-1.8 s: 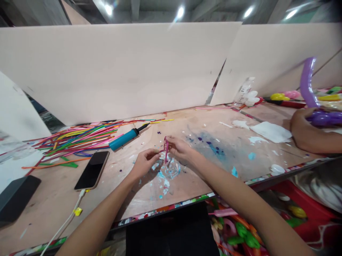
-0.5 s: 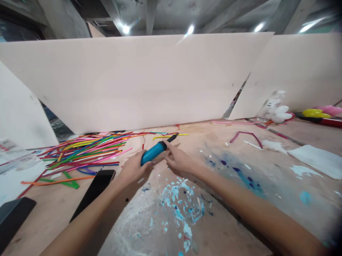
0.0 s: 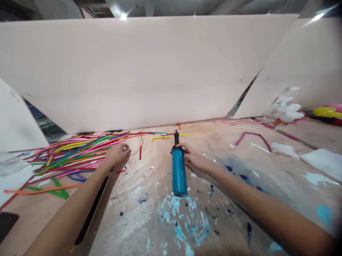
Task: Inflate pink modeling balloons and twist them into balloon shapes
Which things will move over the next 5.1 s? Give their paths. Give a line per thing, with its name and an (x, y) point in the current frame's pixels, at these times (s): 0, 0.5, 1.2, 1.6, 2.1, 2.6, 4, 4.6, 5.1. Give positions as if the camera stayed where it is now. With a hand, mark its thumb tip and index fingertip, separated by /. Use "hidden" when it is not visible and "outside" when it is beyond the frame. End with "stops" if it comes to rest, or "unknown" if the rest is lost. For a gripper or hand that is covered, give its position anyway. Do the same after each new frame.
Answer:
blue hand pump with black nozzle: (178, 166) (199, 177) (194, 206) (189, 211) (172, 238) (174, 239) outside (180, 255) (181, 255)
light pink uninflated modeling balloon: (107, 159) (116, 161) (137, 164) (140, 164) (135, 168) (169, 149) (169, 158) (172, 160) (173, 158)
left hand: (131, 150)/(130, 149) (143, 148)/(142, 149) (167, 145)/(163, 143) (172, 144)/(167, 141) (172, 148)/(168, 145) (170, 142)/(169, 140) (168, 151)/(165, 145) (170, 156)/(170, 148) (172, 157)/(171, 150)
right hand: (186, 161)/(177, 149) (186, 156)/(187, 152) (173, 164)/(171, 161) (167, 164)/(168, 170) (158, 193)/(166, 200) (169, 144)/(172, 144) (169, 155)/(168, 157) (176, 158)/(172, 160) (178, 160)/(173, 158)

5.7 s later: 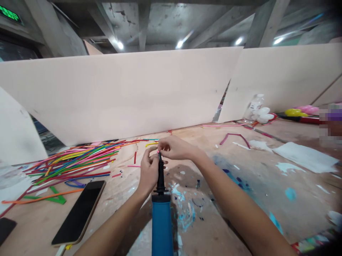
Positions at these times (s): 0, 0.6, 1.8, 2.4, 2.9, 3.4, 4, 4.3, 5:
dark pink uninflated modeling balloon: (236, 134) (236, 134) (236, 134) (236, 134) (231, 135) stops
light pink uninflated modeling balloon: (159, 151) (159, 151) (136, 165) (139, 163) (137, 163) stops
right hand: (163, 152)/(160, 154) (162, 151)/(158, 153) (190, 148)/(194, 142) (219, 143)/(225, 144) (212, 143)/(208, 141) (233, 145)/(238, 143) (234, 145)/(236, 143) stops

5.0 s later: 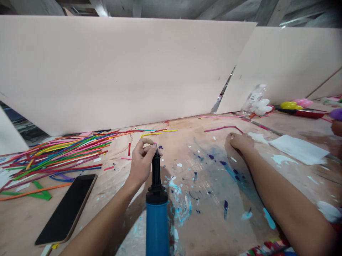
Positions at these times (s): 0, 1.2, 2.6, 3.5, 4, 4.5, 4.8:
blue hand pump with black nozzle: (157, 215) (158, 216) (159, 218) (157, 219) (154, 221) (157, 233) (158, 239)
light pink uninflated modeling balloon: (127, 159) (128, 160) (129, 161) (126, 161) (151, 144) (155, 143) (156, 145)
right hand: (230, 136)/(231, 135) (230, 136)/(232, 135) (205, 136)/(202, 131) (221, 126)/(220, 126) (166, 142)/(160, 140) (164, 144)/(161, 142) (165, 145)/(162, 143)

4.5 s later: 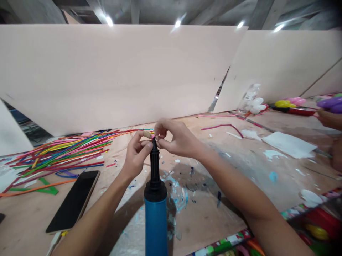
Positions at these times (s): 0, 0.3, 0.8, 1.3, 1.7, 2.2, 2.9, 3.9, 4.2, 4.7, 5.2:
blue hand pump with black nozzle: (156, 211) (157, 216) (156, 215) (156, 217) (154, 219) (155, 218) (154, 215) (159, 193) (155, 203) (154, 215) (154, 218)
left hand: (154, 143)/(151, 138) (155, 142)/(153, 139) (151, 141)/(149, 139) (151, 141)/(141, 126) (149, 141)/(139, 126) (149, 141)/(140, 128) (149, 142)/(142, 130) (155, 141)/(153, 131) (153, 142)/(149, 129) (151, 143)/(145, 128) (151, 142)/(143, 130)
right hand: (162, 139)/(159, 137) (163, 139)/(160, 137) (161, 141)/(160, 139) (155, 140)/(157, 138) (175, 123)/(167, 105) (175, 115)/(152, 105) (199, 148)/(192, 139) (227, 134)/(228, 134) unknown

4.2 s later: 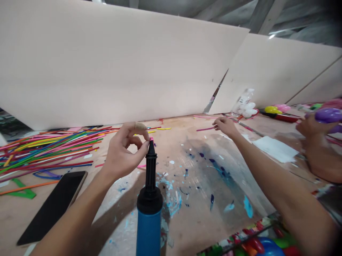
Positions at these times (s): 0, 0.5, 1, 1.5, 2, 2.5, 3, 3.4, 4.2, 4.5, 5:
blue hand pump with black nozzle: (149, 217) (147, 234) (147, 238) (145, 244) (144, 249) (142, 254) outside (142, 253) outside stops
light pink uninflated modeling balloon: (151, 139) (147, 140) (147, 141) (145, 142) (145, 144) (143, 148) (145, 151) (146, 149) (137, 151) stops
left hand: (148, 145)/(146, 131) (147, 146)/(141, 130) (147, 146)/(138, 132) (144, 148)/(136, 135) (143, 152)/(136, 141) (134, 159)/(135, 154) (136, 160)/(134, 158) (142, 150)/(159, 171) (133, 156)/(148, 177) (132, 156)/(147, 174) (132, 155)/(149, 176)

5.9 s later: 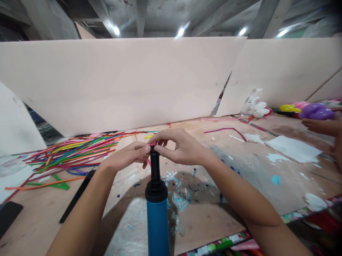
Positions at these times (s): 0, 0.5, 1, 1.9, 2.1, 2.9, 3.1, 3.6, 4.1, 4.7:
blue hand pump with black nozzle: (157, 210) (151, 208) (153, 205) (156, 208) (155, 209) (156, 211) (156, 212) (156, 208) (143, 173) (171, 212)
light pink uninflated modeling balloon: (151, 145) (138, 137) (144, 141) (151, 143) (150, 142) (151, 143) (151, 144) (153, 143) (119, 135) (148, 145)
left hand: (152, 146)/(152, 157) (139, 135)/(132, 129) (147, 143)/(146, 138) (146, 148)/(147, 143) (145, 148)/(146, 144) (143, 153)/(136, 153) (141, 155)/(135, 156) (153, 143)/(162, 161) (120, 130)/(123, 131) (137, 133)/(134, 136)
right hand: (157, 148)/(148, 148) (147, 154)/(137, 151) (150, 152)/(142, 152) (156, 145)/(150, 145) (157, 146)/(152, 145) (160, 149)/(163, 151) (162, 151)/(169, 156) (163, 148)/(165, 150) (137, 163)/(137, 158) (171, 194)/(164, 226)

